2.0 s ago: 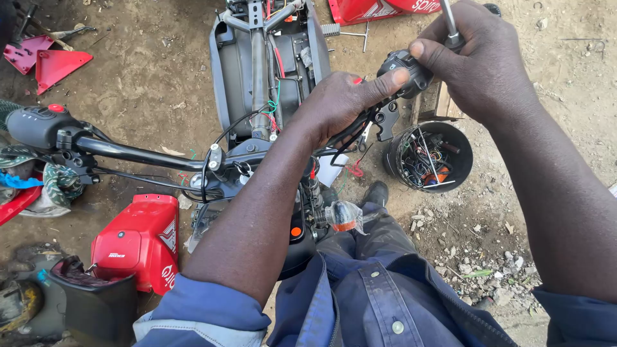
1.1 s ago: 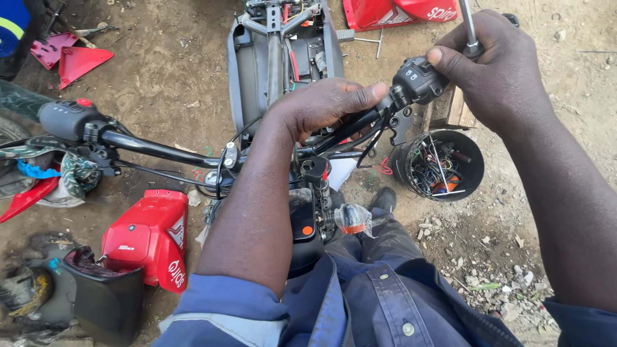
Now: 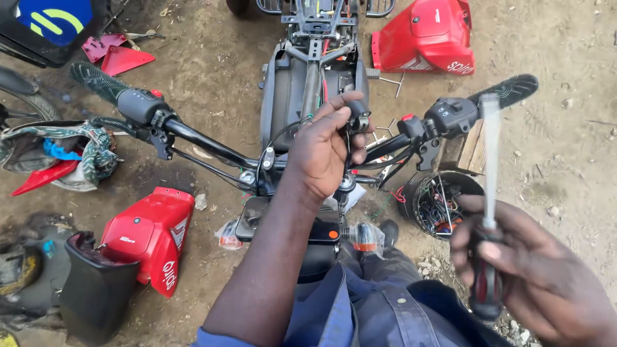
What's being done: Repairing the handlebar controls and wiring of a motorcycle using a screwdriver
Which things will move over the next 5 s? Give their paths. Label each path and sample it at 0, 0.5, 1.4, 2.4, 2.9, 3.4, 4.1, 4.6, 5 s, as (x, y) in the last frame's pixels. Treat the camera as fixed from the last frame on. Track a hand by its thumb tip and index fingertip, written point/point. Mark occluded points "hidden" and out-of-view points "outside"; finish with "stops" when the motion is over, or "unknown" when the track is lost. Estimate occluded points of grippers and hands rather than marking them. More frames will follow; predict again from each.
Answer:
long screwdriver with black and red handle: (489, 210) (431, 227) (432, 228) (436, 232) (453, 228) (467, 219) (456, 211) (441, 216) (458, 232)
small black switch with red button and cable: (357, 117) (358, 130) (367, 128) (371, 133) (370, 132) (381, 121) (378, 114) (354, 102) (359, 117)
left hand: (347, 113)/(359, 97) (374, 131)/(372, 106) (375, 144)/(379, 110) (374, 153)/(385, 112) (367, 154)/(380, 116) (369, 151)/(392, 109) (394, 141)/(384, 108) (350, 99)/(357, 96) outside/(602, 53)
right hand: (488, 253)/(462, 205) (429, 262)/(428, 226) (433, 262)/(432, 234) (437, 268)/(434, 237) (452, 265)/(452, 232) (466, 259)/(460, 222) (454, 247)/(446, 214) (451, 255)/(442, 222) (505, 267)/(498, 249)

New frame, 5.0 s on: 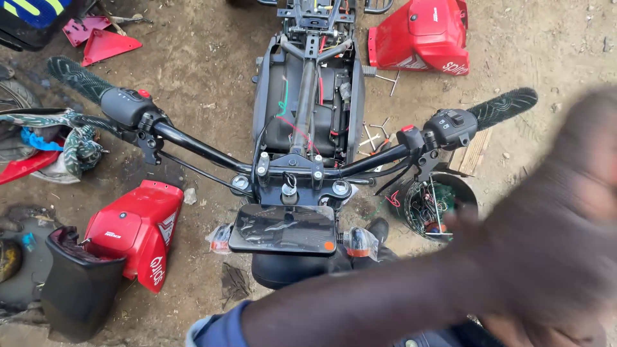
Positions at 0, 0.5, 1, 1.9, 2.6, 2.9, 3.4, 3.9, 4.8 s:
long screwdriver with black and red handle: (454, 242) (476, 265) (431, 245) (432, 252) (433, 238) (426, 244) (423, 245) (430, 240) (429, 238)
small black switch with red button and cable: (362, 131) (366, 145) (369, 147) (379, 153) stops
left hand: outside (375, 144)/(380, 126) (366, 134)/(374, 129) (376, 138)/(385, 134) (372, 136)/(381, 132) (374, 135)/(382, 132) (373, 136)/(381, 131) (375, 138)/(382, 132) (381, 142)/(384, 132)
right hand: (506, 289)/(500, 271) (460, 295)/(458, 272) (451, 294)/(446, 253) (469, 291)/(437, 281) (447, 281)/(455, 248) (448, 282)/(436, 284) (437, 289)/(436, 264) (437, 279)/(449, 259) (434, 269)/(447, 243)

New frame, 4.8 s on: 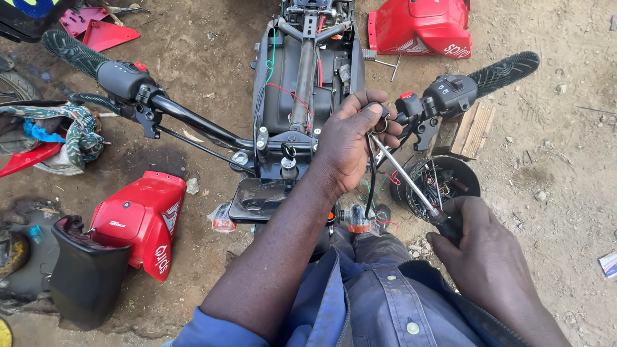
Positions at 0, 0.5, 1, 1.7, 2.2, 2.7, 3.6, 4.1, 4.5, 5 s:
long screwdriver with black and red handle: (429, 206) (437, 187) (414, 182) (427, 186) (472, 156) (458, 145) (441, 131) (434, 150) (433, 168) (439, 224)
small black switch with red button and cable: (378, 116) (375, 110) (370, 113) (382, 129) (394, 161) (362, 111) (399, 128) (368, 109) (364, 112) (374, 124)
left hand: (380, 109)/(382, 99) (377, 110)/(377, 93) (368, 108)/(376, 92) (386, 108)/(403, 105) (423, 146)/(417, 159) (364, 131)/(371, 86) (414, 150)/(412, 105) (379, 131)/(370, 94) (356, 134)/(368, 92) (367, 130)/(381, 110)
right hand: (434, 237)/(447, 211) (427, 210)/(436, 214) (402, 207)/(401, 201) (414, 222)/(411, 209) (423, 153)/(428, 149) (446, 173)/(450, 166) (413, 137)/(415, 139) (406, 154)/(409, 155) (428, 203)/(428, 175) (452, 250)/(431, 217)

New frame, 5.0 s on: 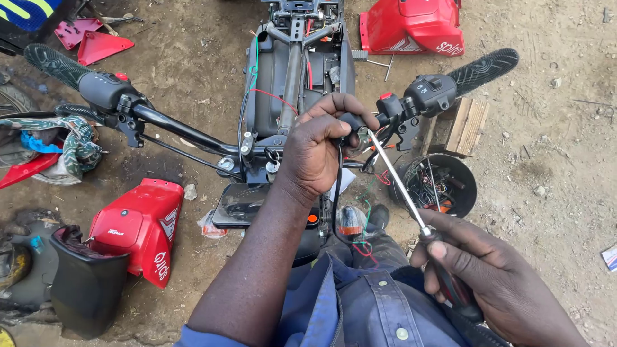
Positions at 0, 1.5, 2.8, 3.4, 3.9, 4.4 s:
long screwdriver with black and red handle: (421, 225) (418, 226) (434, 214) (429, 225) (427, 226) (424, 228)
small black switch with red button and cable: (351, 127) (350, 129) (343, 133) (340, 113) (347, 122) (353, 129)
left hand: (344, 133)/(358, 113) (345, 135)/(358, 116) (348, 132)/(356, 116) (350, 111)/(347, 95) (348, 137)/(358, 107) (348, 150)/(370, 108)
right hand: (434, 251)/(414, 218) (434, 250)/(409, 218) (428, 237)/(440, 221) (423, 248)/(433, 235) (422, 249)/(430, 234) (418, 251)/(429, 237)

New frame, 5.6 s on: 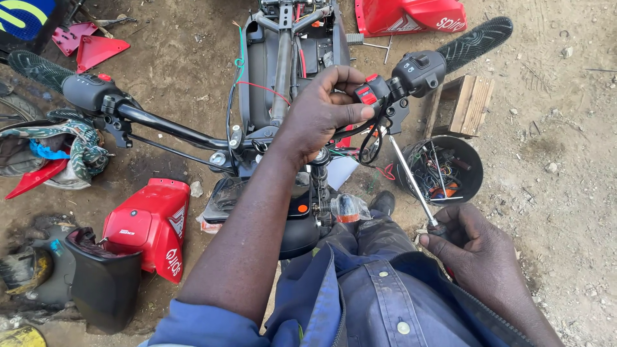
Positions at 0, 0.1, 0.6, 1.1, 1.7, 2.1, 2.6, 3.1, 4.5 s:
long screwdriver with black and red handle: (430, 216) (430, 214) (426, 214) (415, 207) (402, 191) (413, 185) (411, 188) (404, 193) hidden
small black switch with red button and cable: (366, 94) (366, 94) (363, 97) (361, 97) (362, 97) (363, 95) (362, 96) (362, 98) (349, 101)
left hand: (368, 116)/(361, 84) (368, 112)/(360, 87) (360, 95)/(363, 82) (361, 92)/(377, 79) (361, 92)/(376, 74) (362, 92)/(374, 78) (361, 93)/(371, 81) (359, 95)/(368, 83) (346, 94)/(349, 81)
right hand: (423, 239)/(435, 228) (424, 239)/(436, 228) (421, 239)/(431, 229) (416, 229)/(415, 218) (405, 211)/(403, 204) (413, 205)/(413, 193) (413, 209)/(412, 200) (407, 210)/(406, 202) unknown

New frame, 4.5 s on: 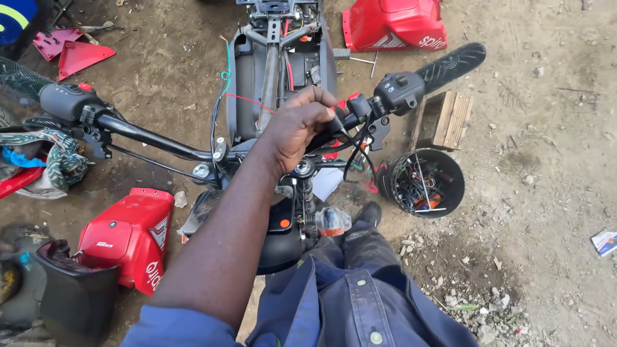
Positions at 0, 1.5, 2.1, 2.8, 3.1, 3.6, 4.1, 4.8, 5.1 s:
long screwdriver with black and red handle: hidden (381, 185) (382, 160) (381, 155) (375, 161) (396, 169) (408, 188) (422, 211) (408, 213)
left hand: (331, 114)/(334, 101) (329, 119)/(329, 113) (329, 123)/(334, 112) (334, 158)/(343, 123) (332, 148)/(345, 116) (342, 142)/(346, 109) (335, 138)/(347, 114) (337, 134)/(346, 105) (344, 131)/(346, 100)

